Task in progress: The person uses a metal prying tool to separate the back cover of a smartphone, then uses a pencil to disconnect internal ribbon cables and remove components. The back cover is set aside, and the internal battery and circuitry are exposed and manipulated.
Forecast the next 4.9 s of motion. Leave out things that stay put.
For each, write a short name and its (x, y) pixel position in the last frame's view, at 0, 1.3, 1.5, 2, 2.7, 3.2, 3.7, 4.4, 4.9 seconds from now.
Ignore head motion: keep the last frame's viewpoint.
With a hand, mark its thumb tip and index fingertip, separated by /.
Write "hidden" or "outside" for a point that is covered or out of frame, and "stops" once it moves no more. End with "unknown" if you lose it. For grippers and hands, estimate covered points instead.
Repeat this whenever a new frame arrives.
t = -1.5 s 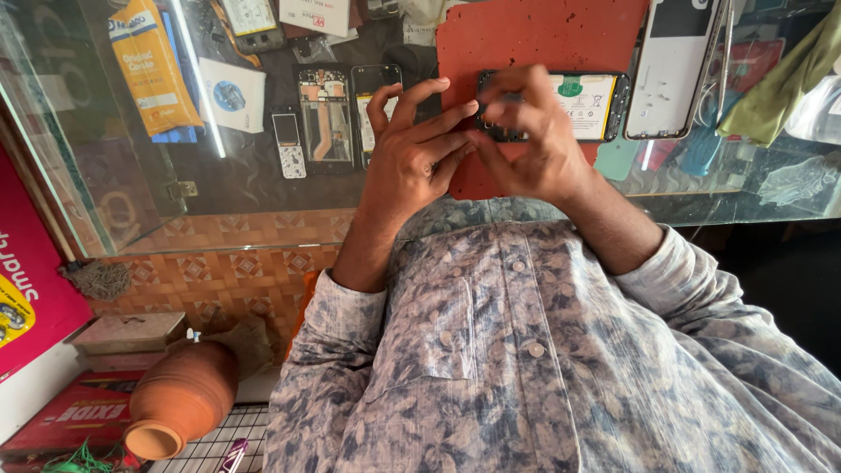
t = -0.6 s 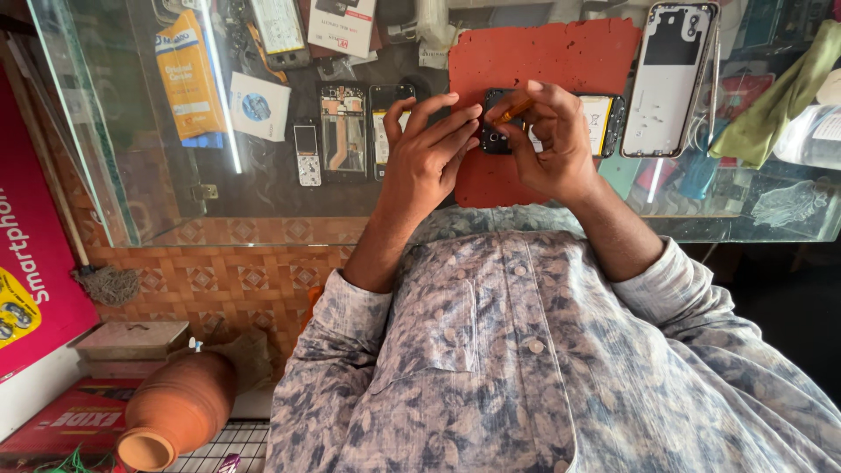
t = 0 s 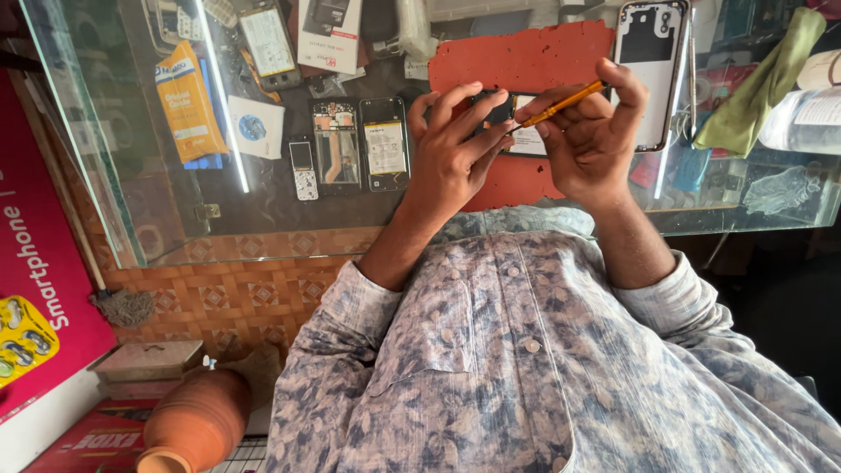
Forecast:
orange precision screwdriver: (562, 104) (571, 116) (512, 137) (486, 140) (476, 150) (469, 157) hidden hidden hidden
left hand: (512, 143)/(508, 128) (508, 170)/(497, 86) (497, 169)/(462, 90) (474, 164)/(437, 92) (468, 151)/(445, 91) (478, 155)/(448, 91) (473, 157)/(448, 89) stops
right hand: (542, 119)/(601, 65) (558, 120)/(616, 103) (499, 151)/(538, 129) (477, 155)/(500, 132) (463, 172)/(449, 176) (469, 171)/(451, 169) (457, 166)/(477, 173) (465, 163)/(468, 150) (474, 156)/(470, 145)

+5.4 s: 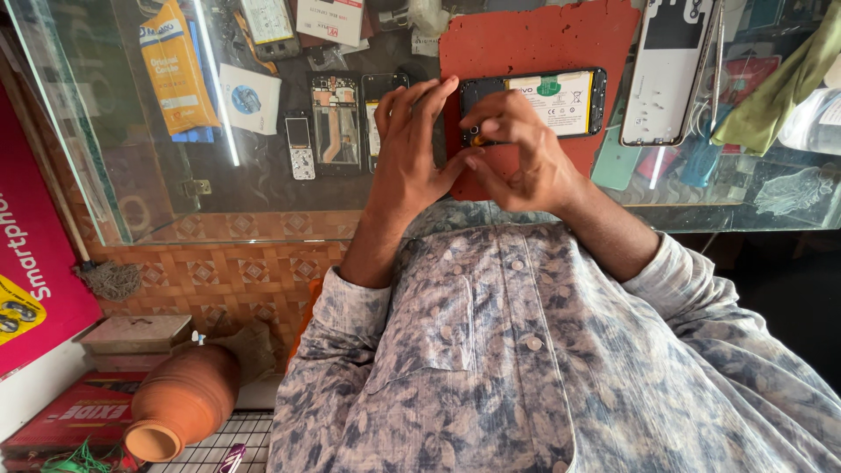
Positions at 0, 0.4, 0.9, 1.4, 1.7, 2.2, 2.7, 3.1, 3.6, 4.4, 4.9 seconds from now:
orange precision screwdriver: (477, 137) (555, 97) (752, 94) (799, 116) (687, 112) (566, 108) (567, 106) (563, 100) (599, 91) (584, 122) (570, 125)
opened Vivo smartphone with exposed battery: (534, 105) (531, 107) (531, 107) (531, 107) (531, 107) (530, 105) (530, 105) (525, 107) (526, 108) (528, 131) (528, 127)
left hand: (477, 150)/(451, 84) (459, 167)/(444, 150) (470, 149)/(462, 151) (638, 98)/(644, 88) (548, 107)/(566, 69) (491, 155)/(462, 75) (490, 149)/(464, 78) (493, 150)/(467, 80) (509, 130)/(461, 71) (482, 103)/(486, 77) (494, 94)/(497, 68)
right hand: (474, 148)/(487, 122) (538, 112)/(604, 61) (718, 102)/outside (758, 120)/outside (662, 107)/(720, 87) (553, 110)/(585, 90) (553, 105)/(589, 81) (552, 97)/(582, 81) (587, 86)/(621, 68) (566, 137)/(590, 114) (560, 125)/(586, 107)

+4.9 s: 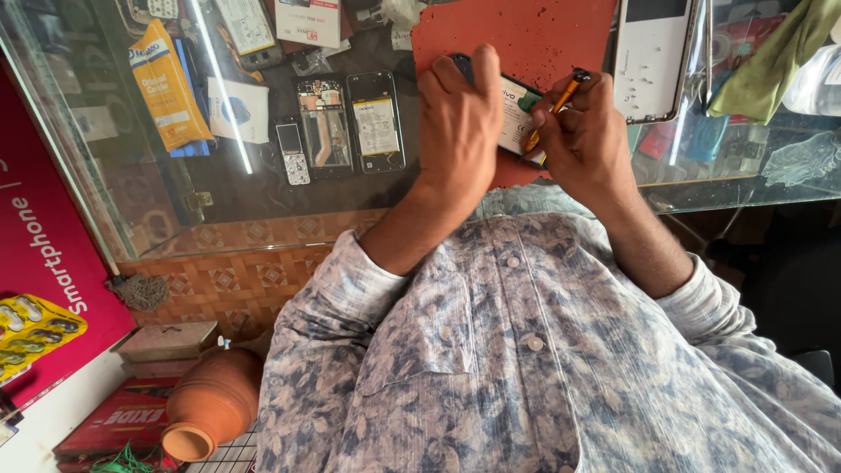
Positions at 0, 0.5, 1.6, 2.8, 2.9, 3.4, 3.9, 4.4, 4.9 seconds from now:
orange precision screwdriver: (553, 110) (535, 134) (513, 145) (592, 136) (599, 113) (666, 93) (741, 2) (726, 40) (628, 71)
opened Vivo smartphone with exposed battery: (514, 116) (501, 112) (501, 110) (509, 111) (509, 111) (509, 111) (518, 121) (499, 105) (475, 107)
black plastic motherboard cover: (461, 70) (461, 70) (461, 70) (568, 130) (588, 126) (649, 140) (688, 17) (659, 72) (659, 72)
left hand: (473, 86)/(471, 59) (463, 140)/(428, 91) (475, 141)/(431, 91) (518, 141)/(525, 99) (533, 136)/(558, 85) (598, 124)/(643, 93) (528, 180)/(545, 96) (529, 145)/(515, 82) (521, 157)/(521, 91)
right hand: (543, 112)/(568, 91) (520, 137)/(530, 123) (502, 146)/(513, 140) (618, 129)/(590, 105) (620, 122)/(605, 107) (664, 100)/(675, 76) (725, 1)/outside (719, 40)/(736, 26) (625, 62)/(664, 46)

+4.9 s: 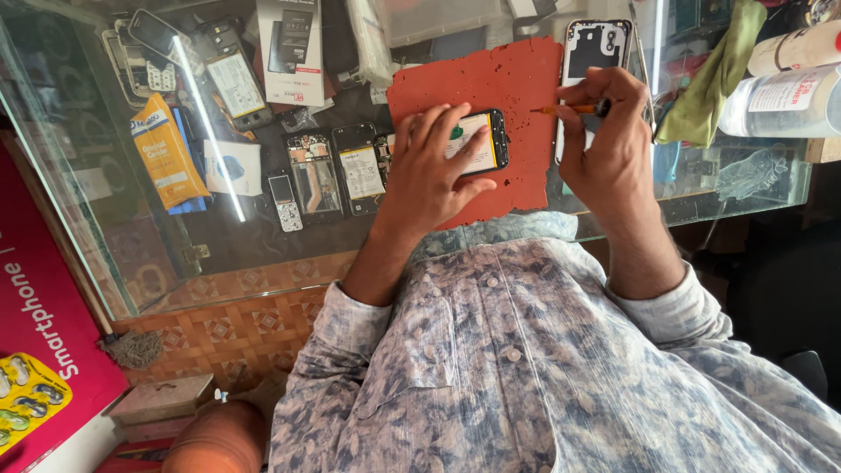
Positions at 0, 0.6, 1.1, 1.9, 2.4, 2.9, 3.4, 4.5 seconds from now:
orange precision screwdriver: (573, 109) (533, 93) (525, 97) (501, 108) (506, 105) (509, 105) (525, 91) (658, 99)
left hand: (493, 188)/(486, 131) (499, 176)/(492, 128) (499, 176)/(492, 128) (499, 174)/(491, 127) (498, 176)/(491, 130) (498, 174)/(492, 124) (496, 176)/(492, 126) (500, 117)/(484, 112)
right hand: (570, 102)/(598, 88) (516, 108)/(559, 77) (514, 108)/(547, 85) (505, 114)/(511, 103) (501, 108)/(519, 91) (512, 109)/(526, 90) (504, 105)/(539, 69) (621, 108)/(641, 88)

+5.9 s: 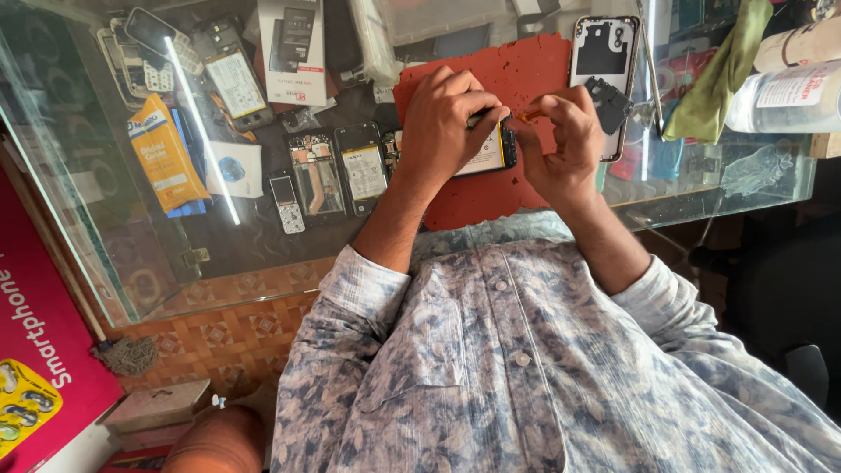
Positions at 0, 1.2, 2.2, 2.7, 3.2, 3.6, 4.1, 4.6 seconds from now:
orange precision screwdriver: (530, 117) (526, 121) (601, 106) (622, 119) (674, 99) (559, 105) (525, 119) (521, 116)
right hand: (512, 123)/(542, 96) (515, 134)/(550, 104) (604, 101)/(644, 58) (628, 107)/(636, 102) (637, 104)/(640, 103) (546, 113)/(604, 83) (527, 124)/(551, 109) (512, 125)/(533, 105)

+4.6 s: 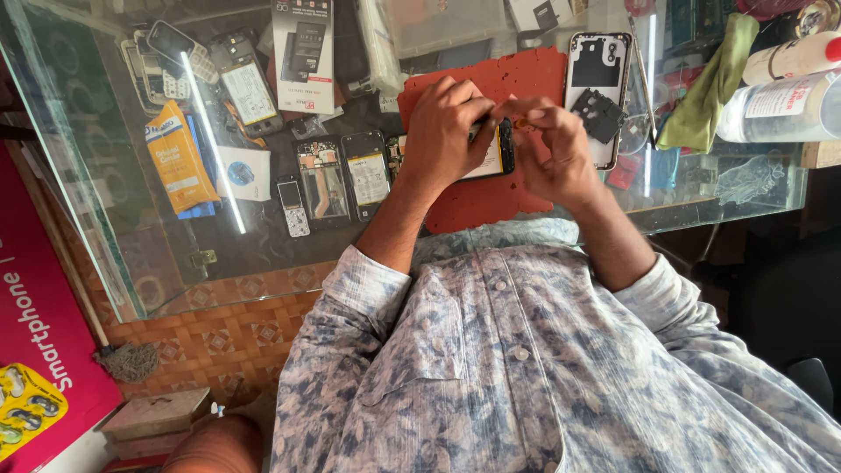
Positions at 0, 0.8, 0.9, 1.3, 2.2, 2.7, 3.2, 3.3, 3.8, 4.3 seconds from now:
orange precision screwdriver: (522, 124) (535, 107) (521, 125) (539, 107) (670, 95) (557, 116) (536, 127) (538, 127) stops
right hand: (514, 133)/(534, 113) (519, 118)/(548, 89) (523, 129)/(543, 102) (521, 123)/(556, 85) (645, 101)/(662, 87) (546, 126)/(590, 97) (528, 136)/(558, 105) (529, 137)/(558, 106) (527, 128)/(569, 103) (524, 132)/(567, 113)

